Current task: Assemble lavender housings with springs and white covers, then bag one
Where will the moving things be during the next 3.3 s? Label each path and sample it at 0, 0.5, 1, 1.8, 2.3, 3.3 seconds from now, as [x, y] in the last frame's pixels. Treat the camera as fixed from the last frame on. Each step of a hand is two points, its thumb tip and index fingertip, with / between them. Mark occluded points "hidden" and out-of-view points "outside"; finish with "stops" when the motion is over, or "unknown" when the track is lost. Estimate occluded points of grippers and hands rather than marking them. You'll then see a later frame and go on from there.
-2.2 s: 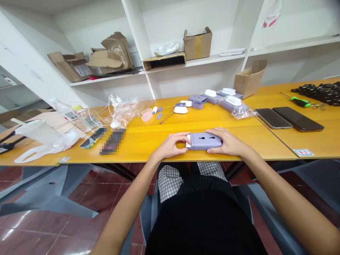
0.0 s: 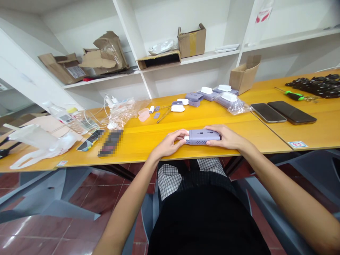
lavender plastic housing: [204, 137] [203, 137] [203, 137] [202, 134] [200, 130] [198, 126]
white end cover: [187, 137] [186, 136] [186, 137] [186, 134] [185, 133] [184, 128]
left hand: [187, 141]/[191, 137] [187, 140]/[189, 136] [186, 140]/[189, 135] [181, 133]/[181, 139] [182, 137]/[182, 134] unknown
right hand: [205, 143]/[201, 129] [204, 143]/[201, 129] [204, 144]/[201, 129] [204, 140]/[200, 127] [207, 134]/[203, 123] [214, 132]/[210, 122]

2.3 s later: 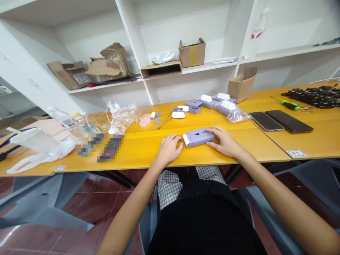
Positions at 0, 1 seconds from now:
right hand: [207, 141]/[204, 130] [214, 139]/[210, 130]

